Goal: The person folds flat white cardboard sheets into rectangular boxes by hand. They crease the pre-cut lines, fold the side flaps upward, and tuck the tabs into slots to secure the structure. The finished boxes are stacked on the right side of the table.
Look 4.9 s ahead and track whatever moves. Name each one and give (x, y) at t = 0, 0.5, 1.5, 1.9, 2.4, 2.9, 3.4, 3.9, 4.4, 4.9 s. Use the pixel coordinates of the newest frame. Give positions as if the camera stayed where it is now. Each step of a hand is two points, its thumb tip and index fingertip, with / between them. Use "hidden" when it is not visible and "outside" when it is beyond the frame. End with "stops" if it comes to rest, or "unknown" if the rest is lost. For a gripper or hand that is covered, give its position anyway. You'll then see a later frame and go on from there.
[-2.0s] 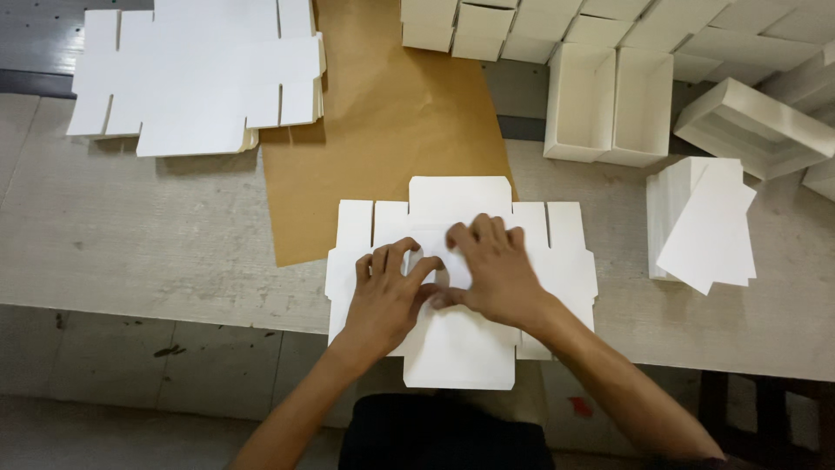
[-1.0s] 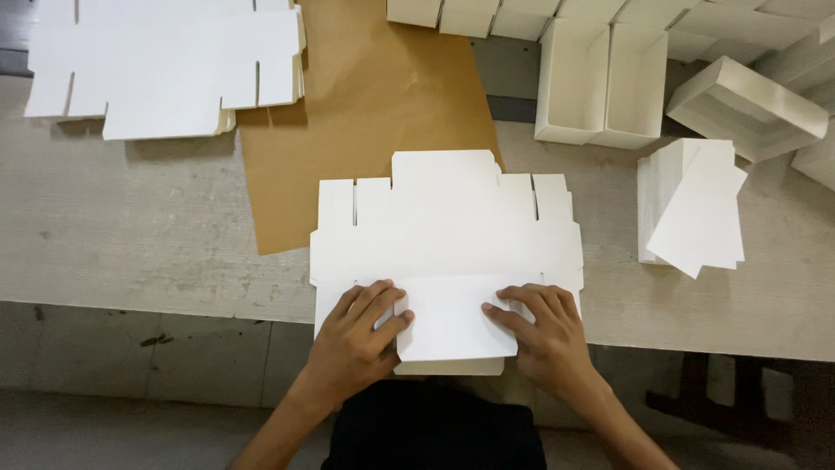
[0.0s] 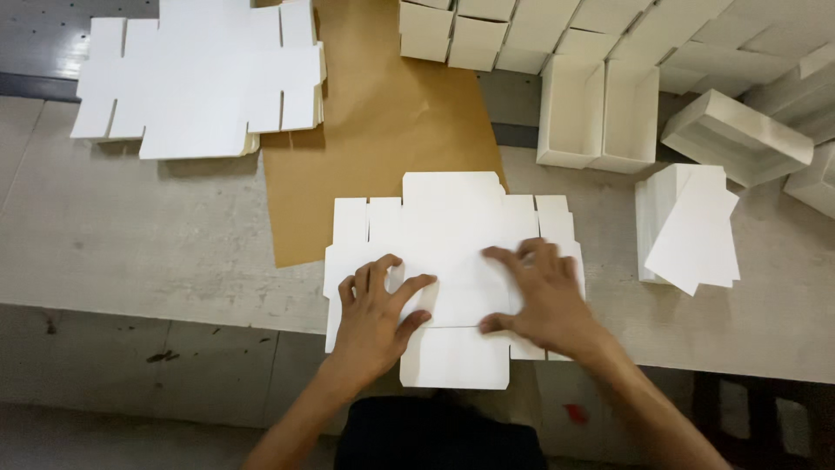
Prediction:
white die-cut cardboard box blank: (454, 269) (456, 269) (455, 271) (453, 273) (525, 303) (481, 281) (462, 257) (457, 253) (452, 255) (451, 259)
left hand: (425, 313)/(429, 280) (431, 290)/(428, 292) (447, 313)/(432, 302) (465, 326)/(458, 302) (363, 360)/(370, 381) (373, 242)/(387, 264) (403, 410)/(414, 305) (415, 278)/(425, 244) (412, 280)/(424, 232) (528, 460)/outside
right hand: (479, 334)/(485, 255) (466, 325)/(460, 283) (507, 323)/(502, 297) (506, 339)/(503, 299) (622, 363)/(650, 291) (537, 331)/(533, 323) (507, 348)/(493, 311) (488, 281)/(521, 220) (469, 310)/(475, 240) (480, 305)/(496, 231)

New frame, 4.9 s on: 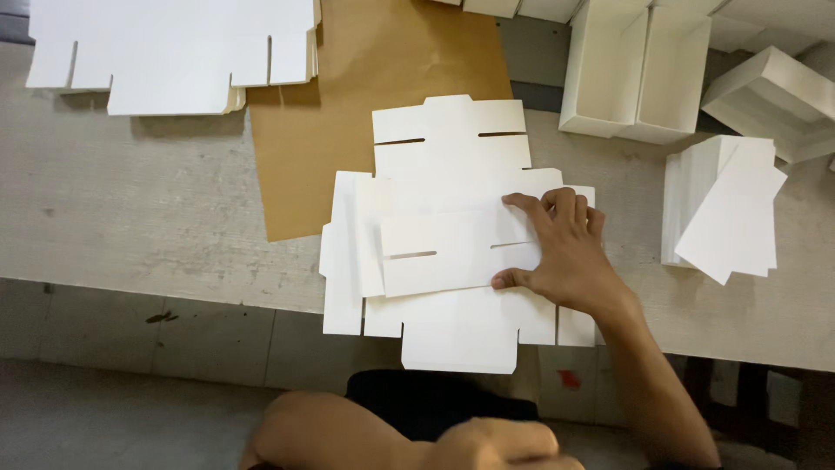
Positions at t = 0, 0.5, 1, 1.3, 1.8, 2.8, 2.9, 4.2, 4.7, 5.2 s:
white die-cut cardboard box blank: (459, 232) (458, 225) (451, 223) (464, 206) (459, 210) (460, 208) (459, 209) (463, 208) (462, 210) (453, 252)
left hand: (547, 469)/outside outside/(561, 463) (576, 423)/(546, 393) (427, 281)/(443, 244) (446, 306)/(429, 301) (439, 294)/(440, 242) (439, 293)/(441, 244) (433, 296)/(447, 268) (454, 306)/(448, 272) (365, 320)/(367, 321)
right hand: (489, 284)/(509, 202) (488, 279)/(508, 198) (476, 270)/(468, 207) (498, 266)/(488, 264) (474, 301)/(478, 296) (440, 307)/(438, 233) (445, 308)/(442, 227) (454, 304)/(459, 266) (518, 294)/(512, 266) (571, 268)/(587, 229)

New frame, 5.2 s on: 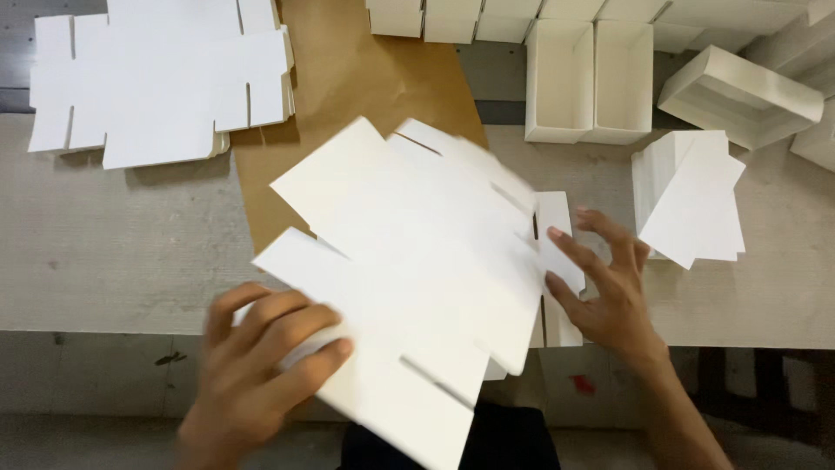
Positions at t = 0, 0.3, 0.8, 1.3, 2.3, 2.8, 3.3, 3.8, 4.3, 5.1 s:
white die-cut cardboard box blank: (417, 272) (454, 262) (444, 259) (444, 265) (441, 263) (444, 263) (440, 251) stops
left hand: (339, 343)/(343, 344) (319, 261)/(325, 260) (396, 362)/(417, 285) (409, 322)/(415, 303) (402, 289)/(404, 258) (416, 291)/(378, 234) (406, 332)/(406, 318) (414, 305)/(390, 258) (414, 304)/(414, 266) (419, 302)/(423, 289)
right hand: (548, 275)/(554, 237) (549, 317)/(520, 307) (507, 336)/(482, 301) (505, 297)/(485, 292) (431, 292)/(430, 249) (489, 289)/(508, 216) (510, 310)/(481, 308) (467, 301)/(493, 238) (460, 319)/(466, 242) (466, 314)/(464, 293)

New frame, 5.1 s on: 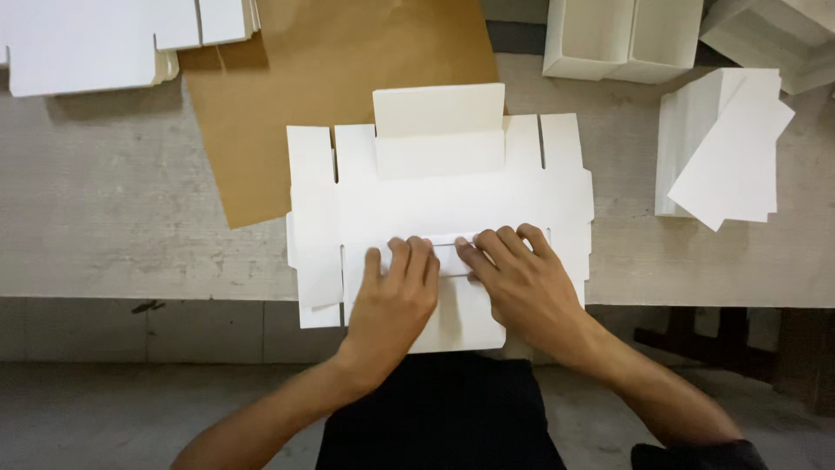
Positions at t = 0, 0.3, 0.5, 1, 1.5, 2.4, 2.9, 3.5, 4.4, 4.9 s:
white die-cut cardboard box blank: (442, 208) (446, 209) (444, 209) (443, 196) (453, 227) (451, 215) (452, 213) (462, 216) (453, 208) (458, 207)
left hand: (420, 263)/(424, 249) (422, 271)/(426, 249) (425, 276)/(425, 251) (412, 277)/(433, 264) (360, 227)/(356, 215) (413, 243)/(410, 187) (407, 238)/(411, 186) (443, 305)/(433, 290) (440, 290)/(445, 255) (441, 293)/(445, 276)
right hand: (470, 276)/(468, 253) (443, 283)/(446, 239) (496, 267)/(499, 240) (583, 264)/(570, 221) (599, 301)/(607, 285) (502, 226)/(535, 173) (456, 280)/(463, 174) (489, 288)/(484, 291) (481, 310)/(488, 225) (515, 303)/(466, 276)

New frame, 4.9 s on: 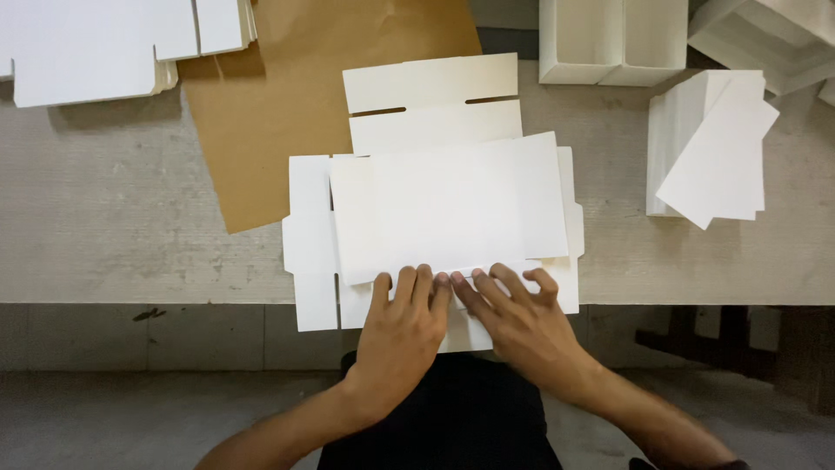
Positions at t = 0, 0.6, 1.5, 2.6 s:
white die-cut cardboard box blank: (447, 209) (452, 211) (435, 198) (431, 198)
left hand: (432, 294)/(436, 276) (446, 318)/(448, 273) (337, 128)/(307, 97) (357, 233)/(404, 215)
right hand: (506, 302)/(457, 277) (477, 318)/(485, 287) (485, 263)/(468, 266) (505, 198)/(486, 213)

